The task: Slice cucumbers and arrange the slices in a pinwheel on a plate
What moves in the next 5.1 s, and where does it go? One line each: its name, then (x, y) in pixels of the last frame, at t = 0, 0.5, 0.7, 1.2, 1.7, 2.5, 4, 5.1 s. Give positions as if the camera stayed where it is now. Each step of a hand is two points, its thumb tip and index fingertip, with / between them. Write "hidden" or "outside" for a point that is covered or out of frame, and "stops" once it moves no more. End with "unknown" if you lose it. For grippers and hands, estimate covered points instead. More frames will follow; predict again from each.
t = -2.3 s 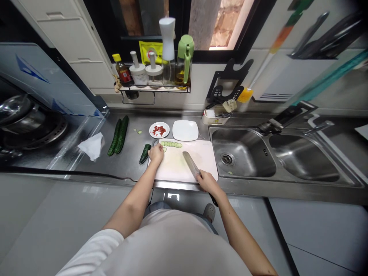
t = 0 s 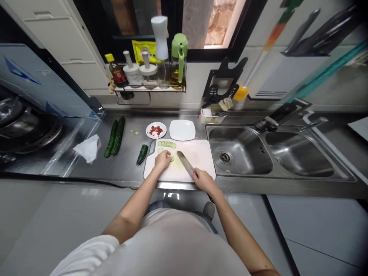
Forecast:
kitchen knife with black handle: (189, 167) (183, 171) (183, 171) (182, 171) (181, 170) (181, 170) (180, 167) (186, 173)
right hand: (193, 173)/(194, 175) (190, 178)/(190, 178) (190, 178)/(190, 178) (188, 180)/(188, 179) (187, 177)/(186, 176) (186, 176)/(185, 175) (188, 174)/(185, 172) (192, 181)/(192, 180)

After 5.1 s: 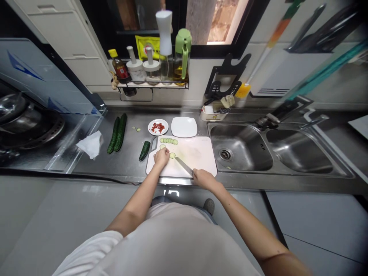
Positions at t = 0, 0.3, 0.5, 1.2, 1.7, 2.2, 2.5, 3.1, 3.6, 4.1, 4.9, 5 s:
kitchen knife with black handle: (188, 169) (194, 165) (195, 164) (195, 163) (195, 163) (195, 163) (195, 163) (195, 164) (195, 163) (189, 166) stops
round cucumber slice: (172, 155) (173, 155) (173, 155) (163, 149) (163, 150) hidden hidden hidden (162, 150) stops
round cucumber slice: (176, 142) (176, 142) (176, 142) (176, 142) (176, 142) (176, 142) (176, 142) (176, 142) (177, 154) stops
left hand: (167, 154)/(168, 152) (171, 155)/(170, 153) (170, 155)/(170, 154) (161, 148)/(162, 147) (159, 149)/(161, 148) (164, 147)/(164, 146) (173, 145)/(173, 141) (173, 143)/(175, 142) (173, 153)/(174, 152) stops
right hand: (195, 176)/(194, 175) (197, 171)/(197, 173) (198, 170)/(198, 172) (197, 169)/(198, 171) (198, 170)/(198, 171) (198, 169)/(198, 171) (198, 169)/(198, 171) (199, 169)/(198, 171) (198, 169)/(198, 171) (194, 172)/(195, 173) stops

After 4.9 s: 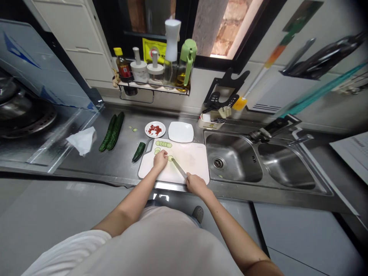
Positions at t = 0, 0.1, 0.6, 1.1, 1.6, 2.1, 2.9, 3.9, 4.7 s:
kitchen knife with black handle: (182, 171) (182, 171) (181, 170) (180, 168) (180, 168) (179, 167) (181, 166) (191, 169) (191, 168)
round cucumber slice: (170, 158) (170, 158) (170, 158) (170, 158) (170, 158) (170, 158) (170, 158) (172, 157) (158, 155)
left hand: (165, 156)/(167, 154) (165, 157)/(167, 154) (165, 157)/(167, 154) (165, 156)/(167, 154) (165, 156)/(167, 154) (166, 156)/(167, 154) (165, 157)/(167, 154) (170, 158)/(169, 155) (155, 155)/(155, 154)
right hand: (187, 179)/(187, 179) (187, 179)/(187, 178) (187, 178)/(186, 177) (186, 175)/(185, 174) (186, 174)/(185, 173) (186, 174)/(184, 173) (190, 173)/(187, 172) (192, 176)/(192, 171) (193, 176)/(194, 178)

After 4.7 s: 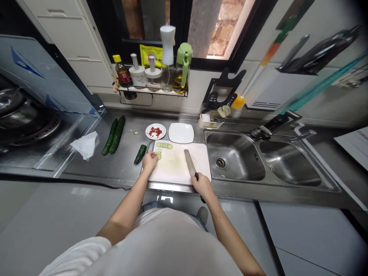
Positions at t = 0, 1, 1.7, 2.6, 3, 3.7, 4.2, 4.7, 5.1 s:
kitchen knife with black handle: (193, 169) (192, 167) (192, 167) (192, 167) (187, 173) (185, 175) (184, 175) stops
round cucumber slice: (170, 146) (170, 146) (171, 147) (173, 160) stops
left hand: (156, 156)/(156, 155) (168, 148)/(168, 145) (169, 147)/(170, 145) (170, 155)/(173, 155) (170, 157)/(170, 157) stops
right hand: (195, 176)/(196, 178) (194, 175)/(196, 178) (194, 175)/(196, 178) (194, 175)/(196, 177) (193, 181)/(195, 183) (191, 184)/(194, 185) (190, 185)/(192, 186) (189, 184)/(191, 185) (189, 182)/(190, 182)

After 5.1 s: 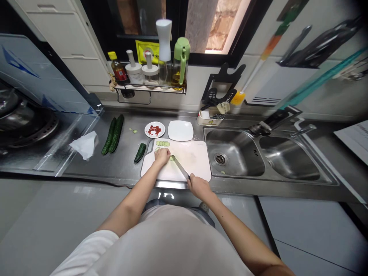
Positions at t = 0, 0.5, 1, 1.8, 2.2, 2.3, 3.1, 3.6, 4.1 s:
kitchen knife with black handle: (183, 171) (183, 171) (182, 170) (183, 169) (186, 174) (186, 174) (192, 167) stops
round cucumber slice: (173, 159) (173, 159) (173, 159) (173, 159) (173, 158) (173, 158) (174, 159) (158, 156) (157, 157)
left hand: (169, 155)/(169, 155) (169, 154)/(169, 155) (169, 154)/(169, 155) (169, 154)/(169, 155) (171, 156)/(170, 155) (171, 157)/(170, 155) (171, 158)/(172, 159) (159, 158)/(160, 157) (154, 158)/(156, 157)
right hand: (189, 179)/(190, 180) (189, 179)/(190, 179) (188, 178)/(190, 179) (190, 178)/(192, 178) (194, 183)/(195, 184) (194, 183)/(196, 184) (195, 174)/(198, 177) stops

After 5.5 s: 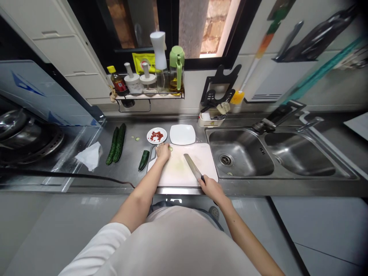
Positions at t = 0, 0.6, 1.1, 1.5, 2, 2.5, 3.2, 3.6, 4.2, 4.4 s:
round cucumber slice: (170, 149) (178, 161) stops
left hand: (168, 148)/(170, 147) (176, 161)/(176, 159) (175, 161)/(177, 160) (174, 161)/(176, 160) (174, 160)/(176, 159) stops
right hand: (200, 179)/(202, 181) (200, 179)/(202, 181) (200, 179)/(202, 181) (199, 179)/(202, 181) (201, 180)/(204, 182) (201, 187)/(203, 189) (201, 186)/(203, 187) (198, 183)/(201, 184) stops

